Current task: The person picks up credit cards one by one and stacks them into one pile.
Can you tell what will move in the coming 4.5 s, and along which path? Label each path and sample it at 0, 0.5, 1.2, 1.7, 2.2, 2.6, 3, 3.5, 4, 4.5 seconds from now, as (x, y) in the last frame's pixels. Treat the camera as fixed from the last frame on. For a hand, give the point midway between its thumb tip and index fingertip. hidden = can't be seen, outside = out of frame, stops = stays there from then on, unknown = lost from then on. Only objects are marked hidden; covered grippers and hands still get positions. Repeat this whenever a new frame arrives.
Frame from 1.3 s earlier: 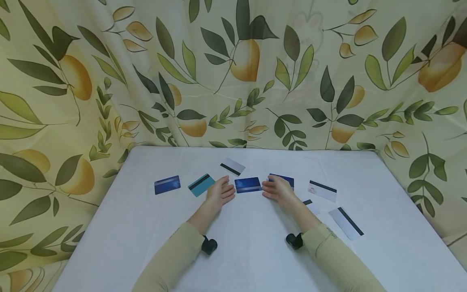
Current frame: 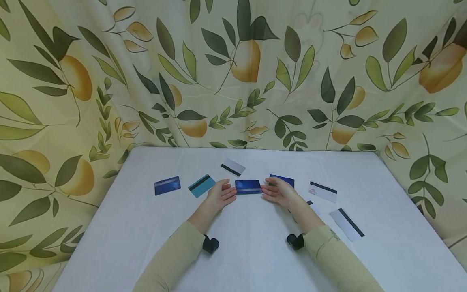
blue credit card with silver stripe: (248, 187) (247, 189) (248, 190) (251, 197) (252, 209) (252, 213) stops
left hand: (239, 182) (244, 187) (244, 190) (246, 197) (247, 208) (247, 212) stops
right hand: (276, 179) (276, 181) (272, 190) (274, 197) (274, 209) (275, 213) stops

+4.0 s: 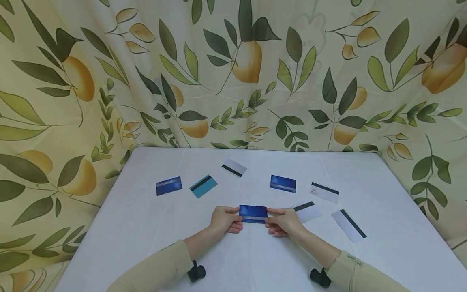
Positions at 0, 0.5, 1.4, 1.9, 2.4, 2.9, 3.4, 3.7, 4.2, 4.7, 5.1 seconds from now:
left hand: (250, 213) (250, 213) (248, 210) (269, 208) (287, 209) (298, 212) stops
right hand: (274, 214) (274, 215) (282, 207) (315, 201) (335, 199) (335, 202) (334, 203) (334, 203) (330, 205) stops

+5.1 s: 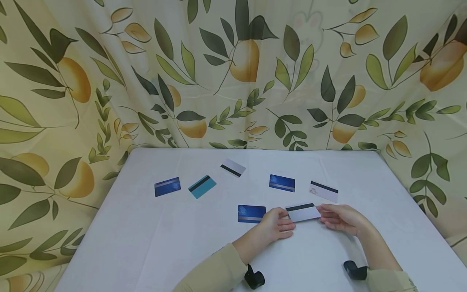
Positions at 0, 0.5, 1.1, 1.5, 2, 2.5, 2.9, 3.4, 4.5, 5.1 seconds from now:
white card with black stripe: (303, 213) (296, 205) (280, 202) (269, 205) (258, 211) (254, 213) stops
left hand: (296, 212) (290, 206) (275, 203) (264, 206) (253, 211) (249, 213) stops
right hand: (326, 206) (320, 202) (303, 202) (294, 205) (282, 211) (277, 215) stops

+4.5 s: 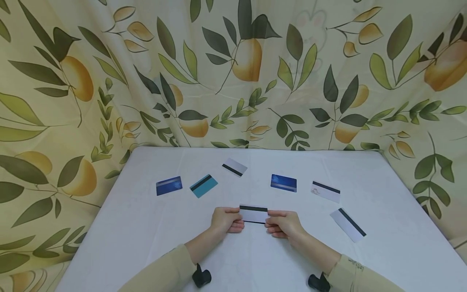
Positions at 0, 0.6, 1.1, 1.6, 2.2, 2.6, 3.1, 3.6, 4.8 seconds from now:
left hand: (250, 213) (250, 214) (250, 214) (250, 214) (249, 213) (249, 213) (248, 211) (249, 200) (272, 176)
right hand: (274, 216) (275, 216) (274, 216) (274, 217) (275, 216) (275, 216) (277, 214) (294, 199) (315, 181)

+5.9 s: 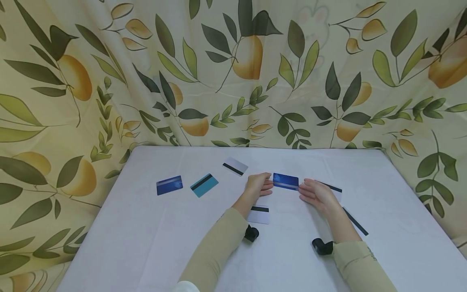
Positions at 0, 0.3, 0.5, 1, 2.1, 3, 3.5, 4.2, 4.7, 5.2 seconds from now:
blue credit card with silver stripe: (285, 182) (286, 182) (286, 182) (285, 183) (283, 186) (282, 185) (275, 186) (266, 193) (260, 201) (256, 208)
left hand: (279, 176) (278, 176) (278, 176) (276, 177) (279, 183) (277, 186) (271, 186) (261, 194) (255, 201) (252, 209)
right hand: (314, 180) (314, 180) (314, 180) (312, 180) (311, 184) (303, 185) (298, 188) (289, 196) (282, 203) (279, 211)

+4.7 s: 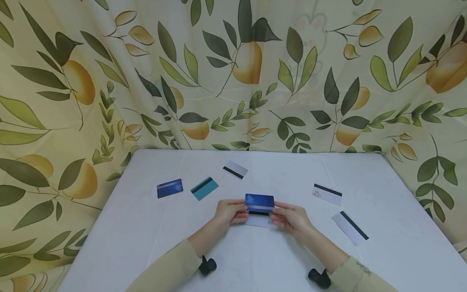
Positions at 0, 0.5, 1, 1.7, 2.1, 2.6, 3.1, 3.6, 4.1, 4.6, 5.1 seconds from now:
blue credit card with silver stripe: (260, 204) (255, 211) (254, 216) stops
left hand: (255, 204) (252, 212) (250, 215) (250, 216) (249, 215) (249, 215) (250, 216) (249, 215) (248, 214) (259, 213) (281, 208)
right hand: (282, 206) (278, 214) (276, 218) (276, 219) (276, 218) (275, 218) (275, 219) (275, 218) (277, 217) (288, 213) (310, 210)

